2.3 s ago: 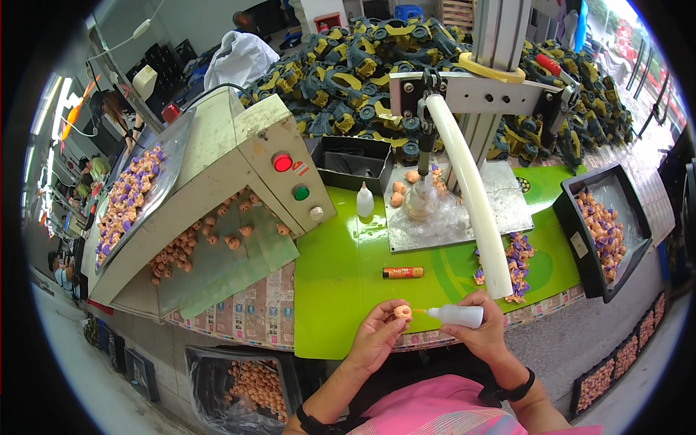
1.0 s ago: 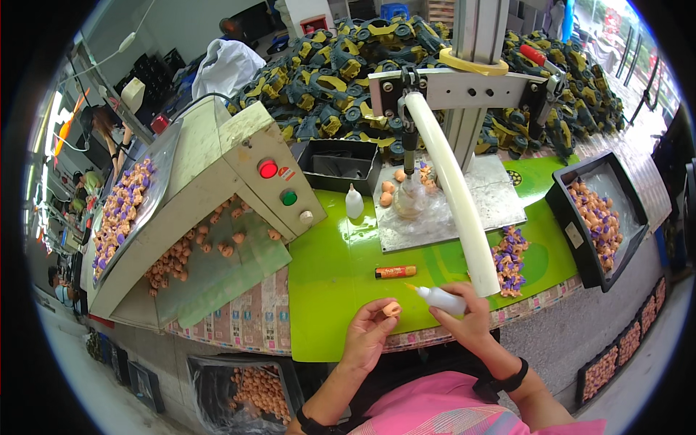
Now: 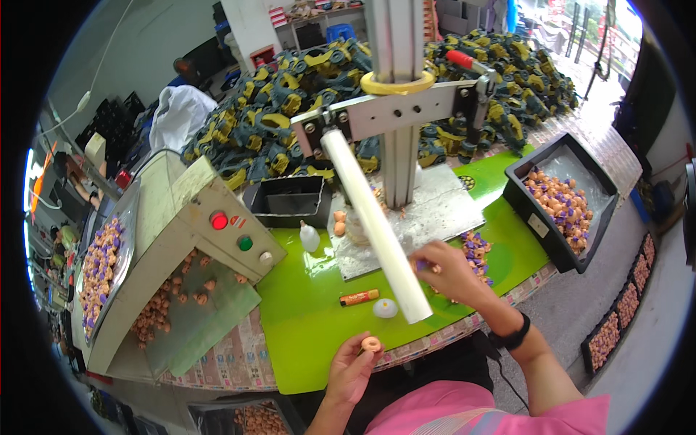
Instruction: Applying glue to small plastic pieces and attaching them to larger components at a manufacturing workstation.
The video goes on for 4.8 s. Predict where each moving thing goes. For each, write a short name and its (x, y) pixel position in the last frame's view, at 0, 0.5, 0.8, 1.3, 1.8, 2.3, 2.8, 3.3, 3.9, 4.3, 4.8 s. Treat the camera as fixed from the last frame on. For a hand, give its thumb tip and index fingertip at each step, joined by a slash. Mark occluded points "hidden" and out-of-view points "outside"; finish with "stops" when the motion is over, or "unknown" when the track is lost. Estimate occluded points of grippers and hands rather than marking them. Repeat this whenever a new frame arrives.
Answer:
long white press lever: (376, 225) (376, 225) (376, 225) (387, 217) (314, 75) (314, 75) (314, 75) (314, 75) (319, 203) (385, 208) (385, 208)
peach doll head: (371, 345) (391, 345) (394, 347) (369, 344) (337, 335) (339, 289) (362, 229) (367, 224) hidden hidden hidden
purple and peach doll body: (423, 265) (405, 343) (404, 346) (374, 335) (333, 325) (332, 280) (356, 224) (366, 220) hidden hidden hidden
assembled purple and peach doll: hidden hidden hidden hidden (353, 232) (387, 225) hidden hidden hidden hidden hidden
left hand: (369, 354)/(364, 335) (386, 351)/(390, 332) (391, 355)/(395, 340) (368, 349)/(367, 336) (335, 336)/(331, 325) (333, 289)/(337, 278) (365, 227)/(357, 223) (369, 228)/(361, 221) (362, 242)/(353, 225) (233, 298)/(218, 291) (168, 284)/(152, 288)
right hand: (417, 274)/(414, 261) (410, 352)/(401, 339) (412, 353)/(406, 344) (392, 316)/(380, 296) (365, 123)/(363, 104) (393, 236)/(381, 232) (572, 201)/(577, 194) (385, 127)/(386, 85) (354, 281)/(345, 237) (413, 283)/(416, 224) (475, 325)/(469, 315)

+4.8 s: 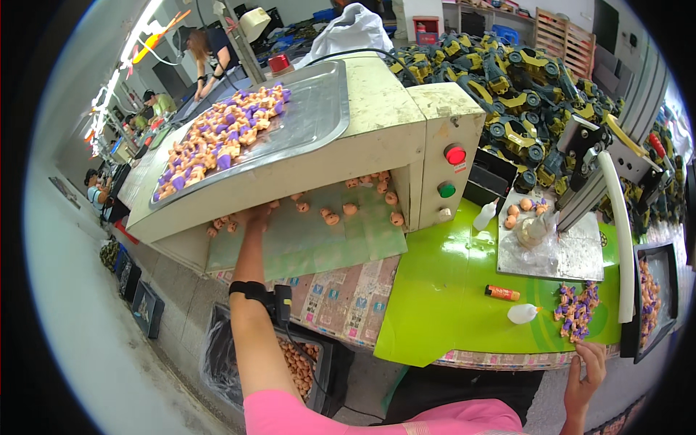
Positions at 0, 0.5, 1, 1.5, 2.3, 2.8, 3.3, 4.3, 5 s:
bunch of peach doll heads: hidden hidden (299, 211) (350, 215) (409, 255) (422, 266) (428, 265) (437, 267) (437, 267)
left hand: (278, 188)/(255, 183) (267, 201)/(254, 193) (308, 186)/(297, 178) (361, 187)/(351, 176) (404, 242)/(401, 230) (397, 258)/(400, 242) (400, 267)/(398, 250) (470, 306)/(480, 280) (476, 305)/(484, 295)
right hand: (577, 360)/(580, 349) (555, 360)/(555, 354) (545, 364)/(544, 357) (540, 372)/(541, 364) (383, 308)/(378, 298) (403, 320)/(396, 306) (421, 310)/(417, 298) (520, 339)/(538, 321) (501, 325)/(516, 303)

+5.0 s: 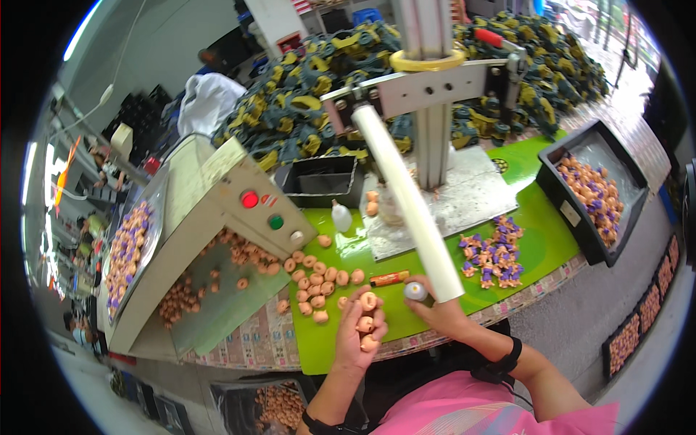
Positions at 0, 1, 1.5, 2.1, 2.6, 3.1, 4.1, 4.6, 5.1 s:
white glue bottle with yellow nozzle: (415, 291) (449, 318) (446, 318) (449, 323) (424, 293) stops
long white press lever: (410, 200) (410, 200) (410, 200) (410, 200) (410, 200) (410, 200) (410, 200) (413, 196) (322, 31)
peach doll head: (368, 300) (402, 314) (402, 314) (400, 315) (393, 316) (395, 321) (419, 332) (410, 326) (388, 326)
purple and peach doll body: hidden hidden hidden hidden hidden (462, 246) (428, 332) (420, 320) (384, 315)
peach doll head: (369, 344) (390, 350) (390, 349) (388, 351) (382, 351) (384, 357) hidden hidden (376, 360)
left hand: (357, 302)/(364, 289) (393, 317)/(402, 307) (393, 317)/(403, 308) (393, 321)/(398, 308) (390, 326)/(388, 307) (384, 330)/(390, 311) (410, 331)/(421, 322) (402, 328)/(413, 322) (377, 326)/(392, 320)
right hand: (407, 305)/(410, 280) (436, 332)/(451, 307) (434, 330)/(446, 311) (439, 333)/(451, 314) (422, 304)/(428, 283) (463, 249)/(463, 240) (435, 340)/(430, 330) (425, 307)/(414, 290) (344, 78)/(334, 48)

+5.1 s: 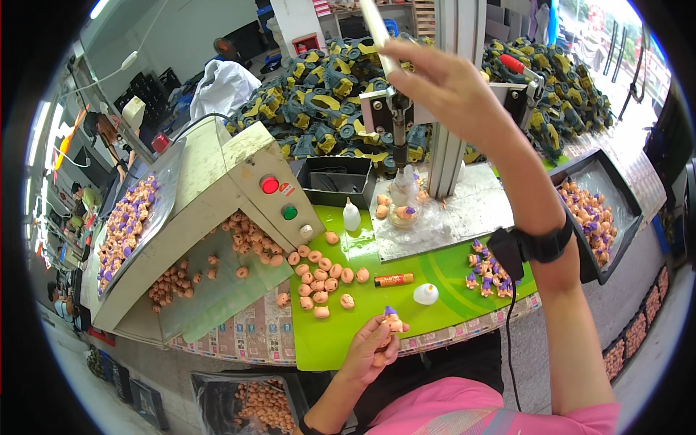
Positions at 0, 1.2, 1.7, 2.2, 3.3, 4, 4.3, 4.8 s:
white glue bottle with yellow nozzle: (425, 294) (425, 294) (425, 294) (425, 294) (446, 304) (455, 316) stops
long white press lever: (377, 33) (386, 59) (386, 59) (426, 46) (445, 198) stops
peach doll head: (394, 325) (397, 229) (410, 211) hidden hidden hidden hidden hidden
purple and peach doll body: (390, 314) (403, 218) hidden hidden hidden hidden hidden hidden
peach doll head: hidden hidden hidden hidden (392, 313) (402, 316) stops
peach doll head: (378, 359) hidden hidden hidden (379, 346) (390, 346) stops
left hand: (384, 324)/(397, 320) (389, 236)/(389, 237) (406, 215)/(400, 212) (402, 218)/(396, 217) (380, 310)/(394, 302) (389, 312)/(406, 308) stops
right hand: (399, 80)/(391, 51) (578, 202)/(576, 195) (472, 205)/(466, 193) (370, 63)/(384, 17) (436, 316)/(442, 286) (441, 330)/(453, 307) stops

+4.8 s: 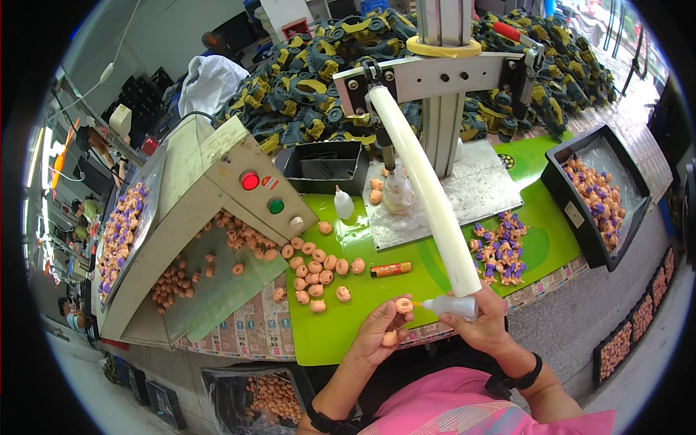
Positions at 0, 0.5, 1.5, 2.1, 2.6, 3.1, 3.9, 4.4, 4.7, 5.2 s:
white glue bottle with yellow nozzle: (452, 306) (459, 300) (421, 277) stops
long white press lever: (430, 187) (430, 187) (430, 187) (430, 187) (430, 187) outside (354, 36) stops
peach doll head: hidden hidden hidden hidden hidden (403, 203) (454, 182) hidden hidden hidden
purple and peach doll body: hidden hidden hidden hidden hidden (410, 200) (465, 184) hidden hidden hidden
peach doll head: (403, 306) (399, 305) (411, 324) (423, 317) (414, 312) (395, 309) (355, 299) (380, 227) (391, 200) (394, 200)
purple and peach doll body: hidden hidden (475, 228) (435, 313) (424, 307) (399, 299) (348, 290) (373, 218) hidden hidden
peach doll head: (389, 338) (385, 338) (397, 350) (399, 345) (401, 340) (380, 336) (348, 329) (363, 263) hidden hidden
left hand: (388, 303)/(406, 299) (384, 307)/(397, 297) (392, 324)/(412, 312) (415, 322)/(424, 305) (409, 316)/(416, 302) (386, 312)/(392, 301) (350, 304)/(350, 291) (377, 229)/(378, 222) (395, 197)/(392, 197) (399, 201)/(390, 195)
right hand: (440, 317)/(452, 295) (447, 306)/(462, 288) (473, 230)/(476, 224) (440, 316)/(443, 307) (444, 302)/(441, 294) (347, 43)/(330, 9) (459, 204)/(451, 197) (590, 186)/(593, 173) (549, 197)/(548, 188) (416, 97)/(421, 52)

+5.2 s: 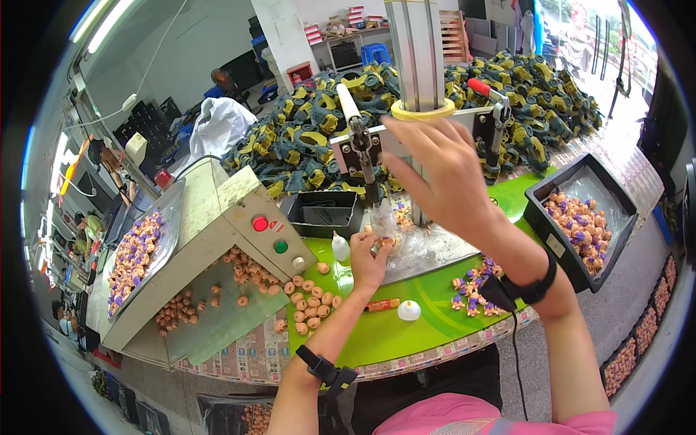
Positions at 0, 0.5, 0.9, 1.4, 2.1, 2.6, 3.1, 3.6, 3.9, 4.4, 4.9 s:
white glue bottle with yellow nozzle: (409, 310) (409, 310) (409, 310) (432, 323) (449, 355) (445, 352) (450, 357) (449, 340) (408, 322) stops
long white press lever: (348, 103) (371, 183) (402, 232) stops
peach doll head: hidden hidden (370, 317) (390, 353) (402, 349) (403, 349) (403, 349) (401, 348) (393, 352) (403, 356) (408, 353)
purple and peach doll body: hidden hidden hidden hidden hidden hidden hidden hidden hidden (458, 279) (434, 342)
left hand: (390, 245)/(382, 239) (391, 245)/(387, 239) (374, 317)/(373, 302) (380, 353)/(390, 341) (395, 351)/(402, 339) (395, 351)/(402, 339) (396, 352)/(403, 341) (396, 354)/(396, 339) (389, 360)/(387, 344) (397, 362)/(398, 347) (402, 359)/(403, 345)
right hand: (394, 160)/(396, 123) (349, 291)/(338, 255) (423, 312)/(435, 269) (427, 332)/(431, 310) (437, 367)/(449, 346) (434, 364)/(445, 342) (438, 366)/(451, 347) (439, 347)/(451, 329) (408, 331)/(410, 311) (460, 282)/(459, 276) (432, 351)/(428, 336)

